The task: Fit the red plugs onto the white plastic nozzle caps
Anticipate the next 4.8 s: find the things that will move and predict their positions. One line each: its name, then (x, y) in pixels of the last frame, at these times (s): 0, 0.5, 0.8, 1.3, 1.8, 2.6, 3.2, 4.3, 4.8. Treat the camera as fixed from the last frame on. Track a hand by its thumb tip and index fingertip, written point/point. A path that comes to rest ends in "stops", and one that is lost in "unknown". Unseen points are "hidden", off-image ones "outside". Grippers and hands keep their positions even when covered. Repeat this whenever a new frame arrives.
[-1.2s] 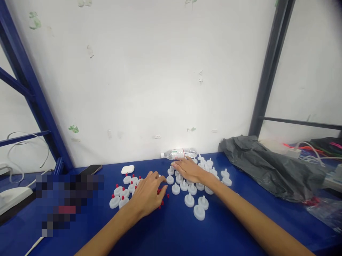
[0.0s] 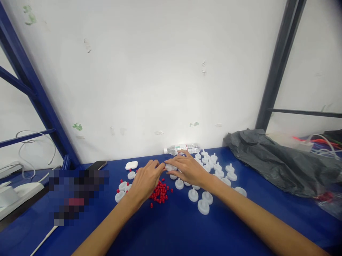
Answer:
white plastic nozzle cap: (170, 167) (182, 151) (182, 162) hidden hidden hidden hidden hidden hidden
white plastic nozzle cap: hidden hidden hidden (144, 178) (159, 167) (170, 163) (195, 156) hidden hidden
white plastic nozzle cap: hidden hidden hidden hidden hidden hidden hidden (162, 168) (170, 172)
left hand: (163, 170)/(162, 172) (163, 165)/(158, 179) (161, 173)/(162, 174) (144, 164)/(138, 171) (156, 163)/(154, 167) (161, 163)/(155, 176) (159, 174)/(158, 177) (160, 163)/(153, 170) (165, 168)/(160, 179)
right hand: (169, 172)/(164, 164) (180, 155)/(176, 151) (179, 162)/(176, 161) (176, 166)/(175, 167) (167, 174)/(163, 161) (174, 164)/(169, 160) (188, 159)/(187, 159) (168, 175)/(165, 161) (167, 176)/(162, 168)

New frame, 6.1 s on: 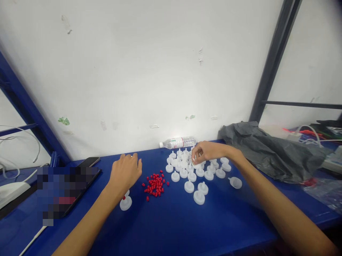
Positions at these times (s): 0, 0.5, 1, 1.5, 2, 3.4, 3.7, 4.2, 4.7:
white plastic nozzle cap: hidden hidden (153, 161) (164, 164) (182, 145) hidden hidden hidden hidden
white plastic nozzle cap: hidden hidden hidden hidden hidden (134, 169) (156, 158) (168, 164) (184, 150)
left hand: (139, 159)/(136, 164) (135, 166)/(134, 169) (151, 156)/(148, 159) (160, 161)/(158, 163) (155, 153)/(147, 168) (133, 163)/(133, 168) (150, 158)/(153, 158) (162, 164)/(161, 168) (149, 163)/(150, 166)
right hand: (195, 165)/(195, 164) (194, 162)/(193, 161) (181, 156)/(177, 147) (162, 171)/(158, 159) (180, 148)/(175, 143) (175, 168)/(176, 166) (167, 167)/(163, 152) (166, 170)/(161, 161) (181, 150)/(181, 149)

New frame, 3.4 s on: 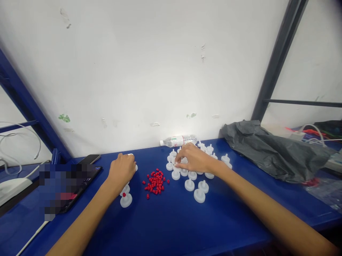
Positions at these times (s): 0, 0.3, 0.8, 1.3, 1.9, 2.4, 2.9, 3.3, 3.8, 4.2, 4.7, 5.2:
white plastic nozzle cap: (135, 167) (157, 156) (168, 162) (185, 148) (191, 156) hidden hidden hidden hidden hidden hidden hidden
white plastic nozzle cap: (118, 179) (118, 179) (118, 179) (118, 179) hidden hidden hidden (141, 157) (167, 163) (170, 165) (191, 142) (188, 150)
left hand: (133, 161)/(133, 166) (151, 156)/(153, 156) (163, 162)/(161, 166) (149, 161)/(151, 164) (138, 159)/(136, 163) (126, 164)/(124, 166) (129, 167)/(124, 169) (140, 154)/(138, 155) (162, 159)/(160, 163) (164, 163)/(160, 172) (150, 153)/(144, 165) (146, 170)/(149, 173)
right hand: (175, 166)/(176, 165) (167, 165)/(164, 151) (166, 168)/(162, 159) (181, 149)/(181, 147) (189, 163)/(189, 164) (188, 163)/(188, 164) (189, 163)/(187, 165) (177, 156)/(175, 151) (164, 169)/(160, 157) (168, 168)/(161, 160) (181, 143)/(179, 138) (182, 147)/(183, 147)

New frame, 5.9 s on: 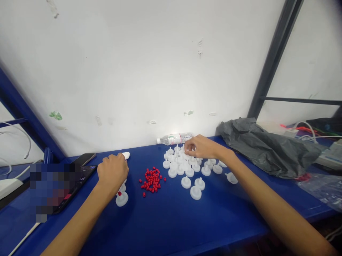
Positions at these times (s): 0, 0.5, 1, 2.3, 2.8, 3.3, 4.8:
white plastic nozzle cap: hidden hidden hidden (185, 134) (188, 143) (188, 147) hidden
right hand: (188, 153)/(187, 154) (186, 154)/(186, 155) (176, 149)/(178, 153) (183, 136)/(183, 133) (183, 144)/(182, 143) (182, 149)/(183, 150) (181, 141)/(184, 147)

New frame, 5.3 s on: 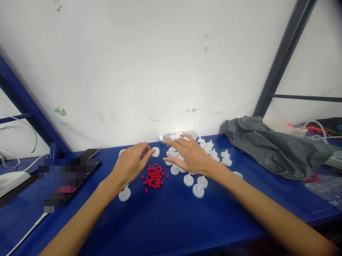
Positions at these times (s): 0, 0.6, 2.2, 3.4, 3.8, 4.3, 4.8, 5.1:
white plastic nozzle cap: (156, 151) (192, 130) (196, 141) hidden hidden hidden hidden hidden
white plastic nozzle cap: hidden hidden hidden (191, 128) (183, 144) (183, 150) hidden hidden
white plastic nozzle cap: (126, 186) (126, 186) (126, 186) (126, 186) (126, 186) (126, 186) (127, 186) (136, 164)
left hand: (152, 151)/(148, 155) (150, 151)/(145, 163) (121, 170)/(121, 170) (149, 149)/(144, 161) (141, 161)/(143, 165) (141, 165)/(142, 169) (133, 172)/(126, 175) (142, 158)/(136, 166)
right hand: (166, 159)/(163, 145) (188, 131)/(186, 128) (192, 138)/(193, 141) (187, 132)/(184, 128) (178, 144)/(178, 143) (176, 152)/(177, 152) (176, 149)/(176, 151) (170, 154)/(167, 150)

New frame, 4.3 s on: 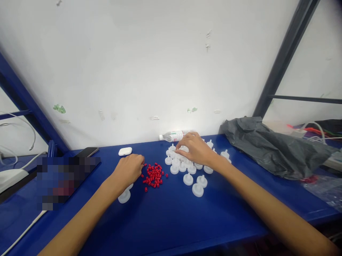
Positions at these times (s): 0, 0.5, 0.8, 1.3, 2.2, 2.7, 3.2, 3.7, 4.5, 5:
white plastic nozzle cap: (130, 185) (128, 184) (141, 162) (166, 156) (185, 144) hidden hidden hidden hidden hidden
white plastic nozzle cap: (124, 196) (124, 196) (124, 196) (124, 196) (124, 196) (134, 181) (166, 159) (191, 132) (192, 142) hidden
small red plug: (122, 191) (122, 191) (122, 191) (122, 191) (122, 191) (128, 179) hidden hidden hidden hidden
left hand: (141, 163)/(142, 168) (133, 171)/(125, 174) (142, 157)/(136, 165) (160, 153)/(156, 164) (142, 160)/(133, 170) (141, 172)/(125, 185) (161, 155)/(157, 166) (152, 146)/(146, 160) (144, 159)/(147, 161) (145, 161)/(146, 168)
right hand: (176, 151)/(177, 151) (176, 148)/(177, 150) (170, 153)/(168, 149) (164, 158)/(161, 150) (179, 143)/(179, 144) (179, 142)/(177, 142) (163, 164)/(160, 154) (185, 136)/(180, 131) (184, 143)/(186, 144) (191, 130)/(192, 140)

